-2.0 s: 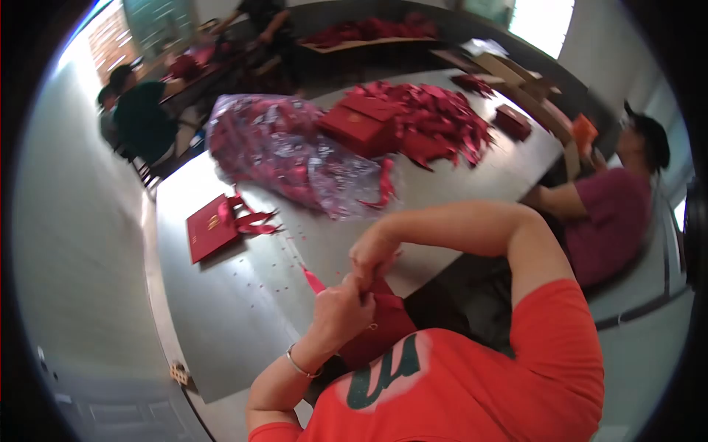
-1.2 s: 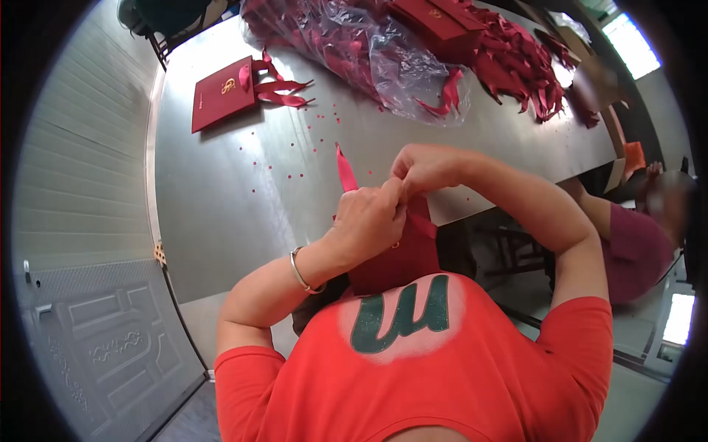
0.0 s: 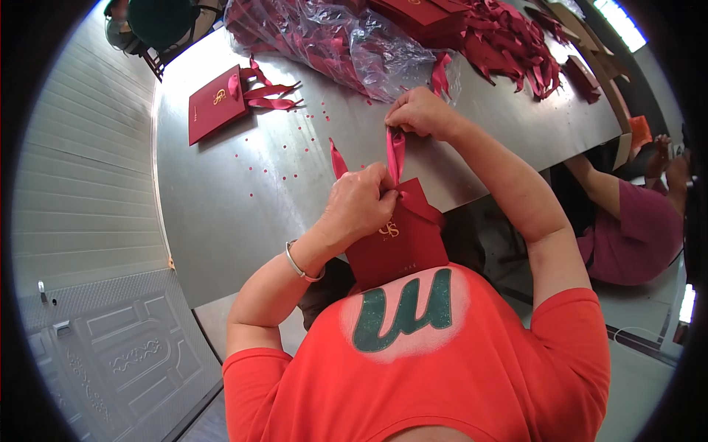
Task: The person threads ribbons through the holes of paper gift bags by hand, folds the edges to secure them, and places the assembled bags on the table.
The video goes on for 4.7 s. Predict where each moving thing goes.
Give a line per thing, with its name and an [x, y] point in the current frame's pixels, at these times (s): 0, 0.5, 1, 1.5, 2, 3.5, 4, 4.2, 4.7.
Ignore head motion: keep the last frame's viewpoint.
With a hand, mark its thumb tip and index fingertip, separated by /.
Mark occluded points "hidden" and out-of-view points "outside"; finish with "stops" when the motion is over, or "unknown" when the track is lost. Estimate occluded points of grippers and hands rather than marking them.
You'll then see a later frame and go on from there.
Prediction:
red paper gift bag with gold logo: [395, 236] [394, 238] [394, 237] [393, 237] [392, 242] [408, 254] [403, 258] [400, 255] [399, 248]
red satin ribbon: [400, 190] [404, 195] [422, 201] [426, 177] [401, 177] [418, 170] [437, 172] [436, 165] [437, 163]
left hand: [391, 192]/[381, 187] [391, 190]/[382, 186] [389, 187]/[380, 184] [387, 183]/[379, 181] [380, 198]/[384, 184] [360, 228]/[355, 227] [360, 224]/[355, 223] [362, 212]/[357, 211] [366, 217]/[369, 209]
right hand: [387, 121]/[389, 123] [412, 121]/[414, 127] [463, 209]/[450, 214] [458, 201]/[458, 187] [405, 172]/[394, 170] [420, 178]/[406, 171] [408, 205]/[400, 192] [395, 201]/[391, 189] [385, 198]/[381, 187]

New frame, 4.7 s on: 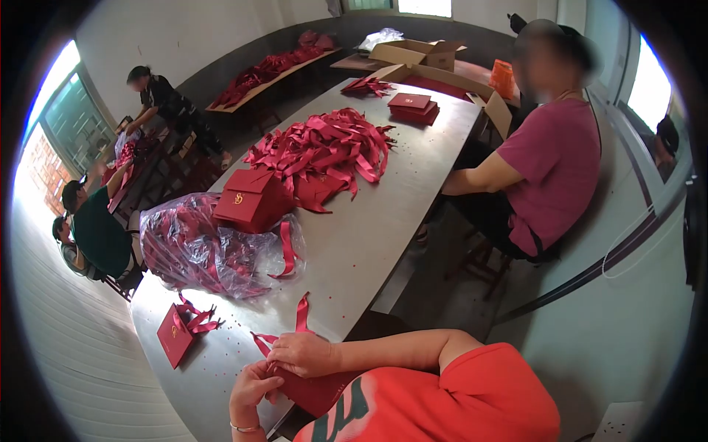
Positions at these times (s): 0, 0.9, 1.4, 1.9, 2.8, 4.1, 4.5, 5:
red paper gift bag with gold logo: [314, 388] [310, 387] [302, 390] [295, 384] [289, 392] [296, 385] [299, 381] [302, 379]
red satin ribbon: [302, 323] [293, 327] [284, 333] [277, 341] [271, 353] [285, 370] [297, 361] [310, 361]
left hand: [282, 380]/[282, 374] [279, 376]/[280, 376] [274, 379]/[277, 379] [269, 376]/[277, 374] [267, 377]/[276, 370] [272, 379]/[278, 370] [272, 380]/[270, 377] [279, 385]/[276, 376]
right hand: [282, 365]/[274, 360] [279, 371]/[274, 368] [277, 372]/[273, 370] [280, 357]/[275, 356] [276, 372]/[273, 374] [267, 360]/[273, 358] [277, 365]/[285, 364] [281, 366]/[282, 364]

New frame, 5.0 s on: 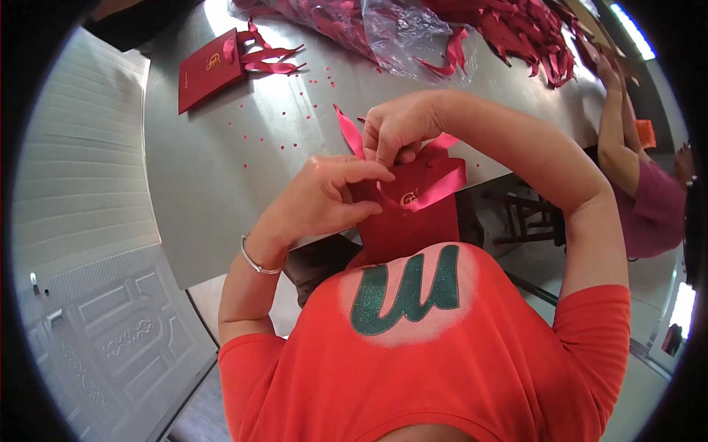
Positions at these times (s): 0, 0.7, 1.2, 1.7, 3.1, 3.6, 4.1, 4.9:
red paper gift bag with gold logo: [409, 210] [412, 210] [410, 210] [411, 202] [424, 214] [429, 213] [422, 214] [416, 218]
red satin ribbon: [434, 192] [416, 174] [400, 189] [389, 170] [432, 137] [429, 144] [433, 152] [403, 176]
left hand: [371, 200]/[378, 186] [375, 189]/[370, 185] [369, 179]/[365, 178] [377, 181]/[367, 179] [422, 169]/[419, 163] [430, 170]/[424, 167] [422, 163]/[418, 161] [358, 161]/[362, 152]
right hand: [382, 174]/[385, 171] [380, 169]/[379, 168] [374, 161]/[377, 162] [343, 83]/[343, 81] [434, 131]/[436, 133] [428, 129]/[438, 124] [432, 130]/[441, 133] [415, 179]/[414, 166]

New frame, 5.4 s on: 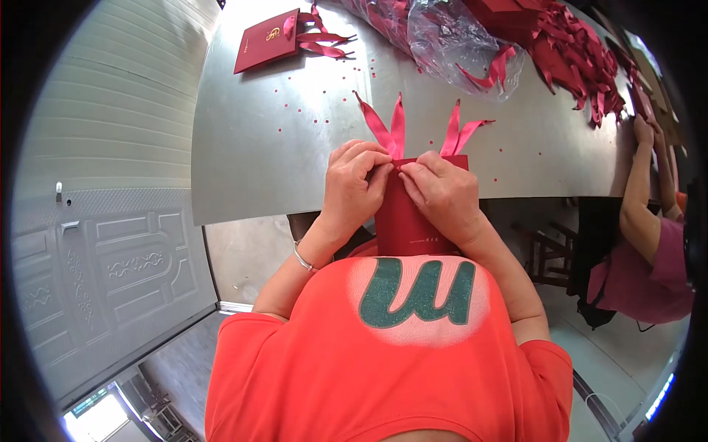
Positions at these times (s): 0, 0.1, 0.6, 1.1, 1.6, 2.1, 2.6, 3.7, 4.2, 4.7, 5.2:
red paper gift bag with gold logo: [415, 212] [414, 212] [419, 211] [433, 210] [433, 210] [436, 211] [427, 214] [412, 218] [377, 211] [305, 127] [252, 38]
red satin ribbon: [403, 162] [402, 162] [403, 168] [447, 150] [444, 152] [449, 147] [443, 159] [430, 174] [395, 166] [341, 59] [284, 10]
left hand: [387, 164]/[385, 161] [387, 164]/[385, 161] [388, 163]/[388, 158] [433, 167]/[434, 160] [441, 168]/[438, 161] [442, 165]/[434, 160] [439, 162]/[430, 157] [357, 213]/[351, 195] [331, 204]/[331, 182] [252, 169]/[254, 154] [257, 162]/[251, 154]
right hand: [409, 175]/[409, 168] [410, 173]/[413, 171] [417, 175]/[422, 172] [456, 141]/[471, 153] [453, 139]/[461, 144] [458, 136]/[470, 147] [460, 202]/[474, 202] [454, 219]/[448, 215] [433, 193]/[426, 186] [374, 104]/[370, 95] [276, 26]/[280, 28]

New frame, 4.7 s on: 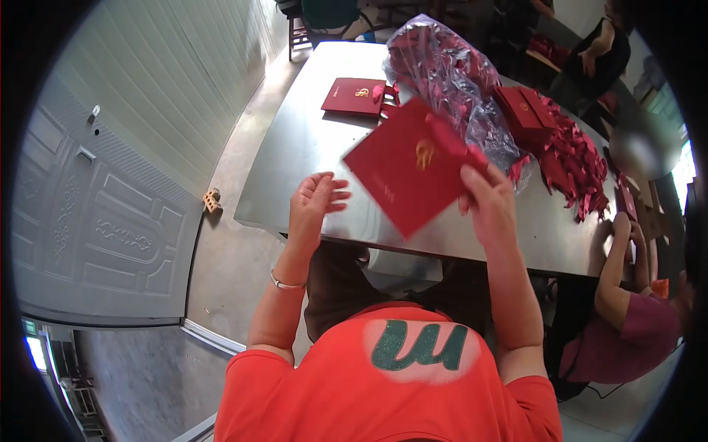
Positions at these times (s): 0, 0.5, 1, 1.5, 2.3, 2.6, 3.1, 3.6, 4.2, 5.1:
red paper gift bag with gold logo: [413, 167] [353, 89] stops
red satin ribbon: [446, 135] [384, 79] stops
red paper gift bag with gold logo: [527, 109] [527, 109] [527, 109] [526, 111] [539, 109] [461, 158] [452, 159] [450, 157] [467, 169] [461, 202]
left hand: [336, 186]/[338, 176] [332, 185]/[328, 177] [334, 189]/[332, 181] [395, 185]/[395, 174] [455, 159]/[456, 156] [457, 149]/[465, 147] [434, 145]/[439, 111] [433, 136]/[428, 116] [462, 174]/[458, 157] [454, 156]/[443, 160]
right hand: [462, 167]/[455, 162] [374, 89]/[375, 91] [414, 137]/[411, 140] [540, 127]/[557, 128] [553, 130]/[561, 128] [488, 175]/[493, 164] [480, 178]/[480, 173] [479, 178]/[481, 173] [499, 173]/[483, 191] [495, 202]/[490, 210]

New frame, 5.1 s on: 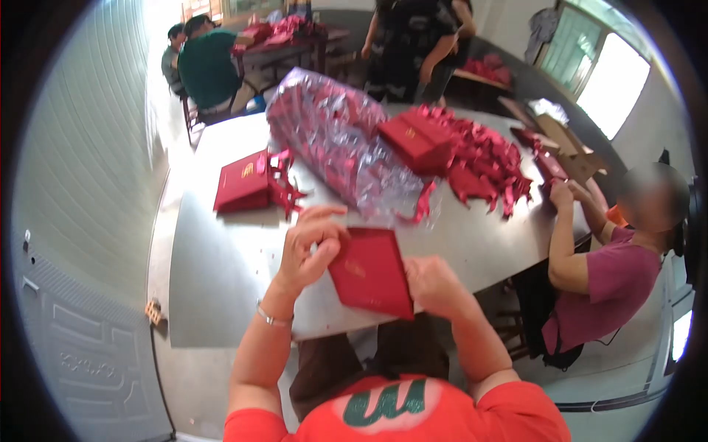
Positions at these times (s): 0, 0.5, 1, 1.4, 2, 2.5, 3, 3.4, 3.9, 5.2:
red paper gift bag with gold logo: [371, 272] [351, 288] [337, 287] [310, 274] [296, 274] [314, 284] [376, 302] [367, 296] [367, 295] [363, 300]
red satin ribbon: [423, 204] [423, 204] [423, 204] [423, 204] [423, 204] [423, 204] [423, 204] [423, 204] [423, 204] [416, 218]
left hand: [340, 241]/[333, 245] [329, 232]/[349, 235] [328, 229]/[356, 226] [329, 219]/[350, 216] [350, 258]/[365, 227] [365, 271]/[376, 244] [324, 234]/[353, 219] [359, 255]/[360, 238] [364, 260]/[356, 256] [365, 269]/[360, 258]
right hand: [404, 264]/[403, 270] [375, 240]/[360, 223] [349, 260]/[348, 228] [349, 267]/[347, 245] [353, 277]/[350, 263] [360, 292]/[353, 283] [383, 275]/[374, 259] [368, 267]/[362, 254] [437, 214]/[435, 207] [406, 251]/[408, 247]

